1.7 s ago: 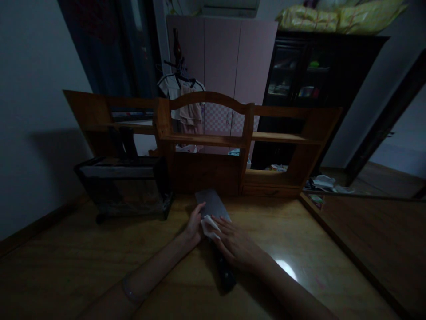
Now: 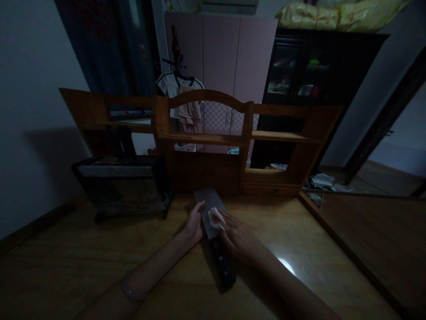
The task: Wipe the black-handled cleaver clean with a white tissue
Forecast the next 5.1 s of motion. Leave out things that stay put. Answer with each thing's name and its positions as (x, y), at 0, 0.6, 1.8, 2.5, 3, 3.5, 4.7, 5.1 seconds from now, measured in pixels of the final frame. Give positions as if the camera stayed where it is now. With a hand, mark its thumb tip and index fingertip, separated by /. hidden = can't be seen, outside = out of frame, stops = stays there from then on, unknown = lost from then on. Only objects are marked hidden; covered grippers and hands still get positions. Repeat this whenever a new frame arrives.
white tissue: (216, 218) (227, 205) (223, 210) (208, 226) (216, 215) stops
right hand: (221, 232)/(212, 216) (228, 220)/(221, 204) (225, 224)/(218, 209) (216, 241)/(204, 224) (221, 231)/(212, 216) (223, 228)/(215, 211) (222, 231)/(213, 212) unknown

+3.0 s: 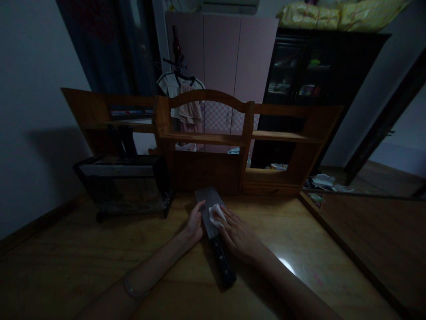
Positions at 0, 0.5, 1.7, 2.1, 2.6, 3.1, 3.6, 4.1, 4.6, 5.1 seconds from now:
black-handled cleaver: (213, 228) (213, 227) (213, 227) (213, 226) (211, 227) (215, 235) (213, 239) (211, 237) (216, 233) (216, 232)
white tissue: (216, 214) (221, 211) (216, 213) (218, 212) (221, 211) (224, 210) (230, 203) (230, 203) (223, 210) (216, 219)
left hand: (207, 203)/(217, 205) (207, 203)/(215, 204) (207, 204)/(216, 208) (206, 202)/(215, 206) (207, 202)/(215, 205) (217, 206)/(225, 207) (221, 211)/(227, 214) (214, 202)/(227, 208) (209, 201)/(223, 207) (208, 200)/(224, 210)

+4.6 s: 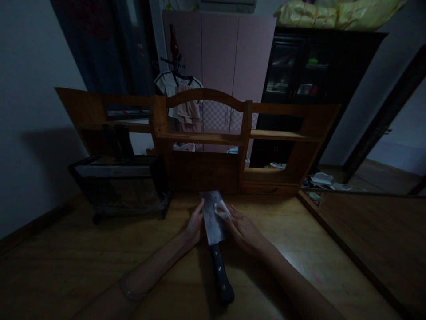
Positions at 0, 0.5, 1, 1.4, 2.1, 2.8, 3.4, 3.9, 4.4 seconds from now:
black-handled cleaver: (215, 233) (215, 232) (211, 231) (215, 228) (217, 233) (221, 241) (220, 242) (227, 254) (226, 252)
white tissue: (222, 210) (215, 220) (218, 228) (216, 233) (215, 216) (225, 207) (217, 211) (224, 206) (231, 202)
left hand: (207, 201)/(222, 207) (206, 201)/(222, 210) (201, 200)/(219, 205) (201, 199)/(222, 209) (207, 200)/(227, 208) (222, 217)/(229, 218) (223, 222)/(230, 218) (227, 255)/(235, 238) (227, 250)/(231, 238)
right hand: (226, 221)/(216, 210) (220, 233)/(208, 220) (226, 242)/(212, 235) (225, 246)/(208, 237) (221, 232)/(210, 214) (229, 221)/(221, 204) (222, 230)/(214, 210) (228, 221)/(220, 203) (234, 214)/(228, 197)

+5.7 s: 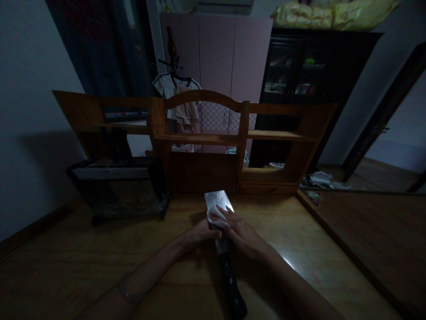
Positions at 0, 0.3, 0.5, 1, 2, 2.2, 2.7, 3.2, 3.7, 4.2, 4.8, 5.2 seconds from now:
black-handled cleaver: (222, 239) (221, 239) (221, 239) (221, 237) (220, 246) (218, 242) (216, 234) (217, 236) (217, 234) (213, 231) stops
white tissue: (216, 217) (219, 220) (219, 223) (221, 219) (231, 200) (229, 203) (226, 210) (222, 211) (210, 222) (220, 214) (217, 222) (209, 227)
left hand: (223, 234)/(229, 226) (211, 209)/(229, 220) (210, 205)/(229, 219) (212, 203)/(227, 217) (217, 209)/(228, 216) (213, 207)/(224, 211) (206, 201)/(221, 207) (211, 204)/(222, 207) (209, 203)/(220, 215) (205, 202)/(219, 207) (204, 201)/(217, 206) (203, 203)/(216, 209)
right hand: (224, 226)/(211, 214) (226, 226)/(213, 215) (227, 227)/(214, 216) (229, 225)/(214, 219) (233, 211)/(227, 199) (232, 212)/(224, 201) (230, 217)/(220, 214) (221, 228)/(217, 208) (217, 236)/(204, 223) (223, 227)/(213, 213) (224, 234)/(210, 226) (219, 240)/(205, 226)

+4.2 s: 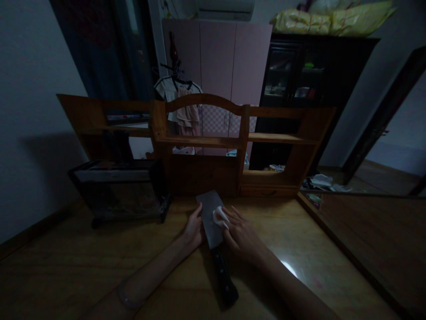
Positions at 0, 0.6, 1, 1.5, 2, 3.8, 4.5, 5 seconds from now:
black-handled cleaver: (214, 235) (213, 235) (215, 234) (215, 234) hidden (216, 233) (225, 232) (223, 232)
white tissue: (220, 217) (218, 226) (210, 230) (223, 215) (209, 233) (235, 228) (212, 229) (215, 229)
right hand: (224, 230)/(213, 216) (224, 238)/(210, 229) (219, 243)/(205, 229) (226, 229)/(215, 217) (216, 247)/(202, 234) (239, 225)/(230, 235) (213, 247)/(217, 210) (219, 248)/(223, 207)

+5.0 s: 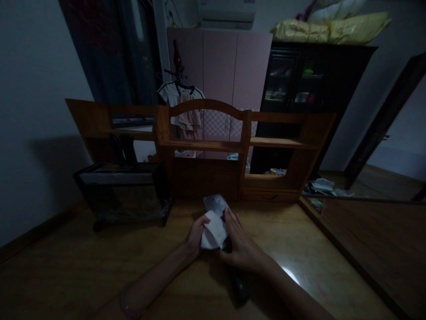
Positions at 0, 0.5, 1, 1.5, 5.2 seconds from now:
black-handled cleaver: (225, 236) (222, 222) (225, 204) (241, 221) (234, 230)
white tissue: (217, 233) (220, 233) (223, 234) (206, 208) (230, 242)
right hand: (221, 253)/(225, 211) (232, 245)/(226, 212) (239, 225)/(234, 205) (242, 216)/(242, 210) (244, 216)/(239, 218)

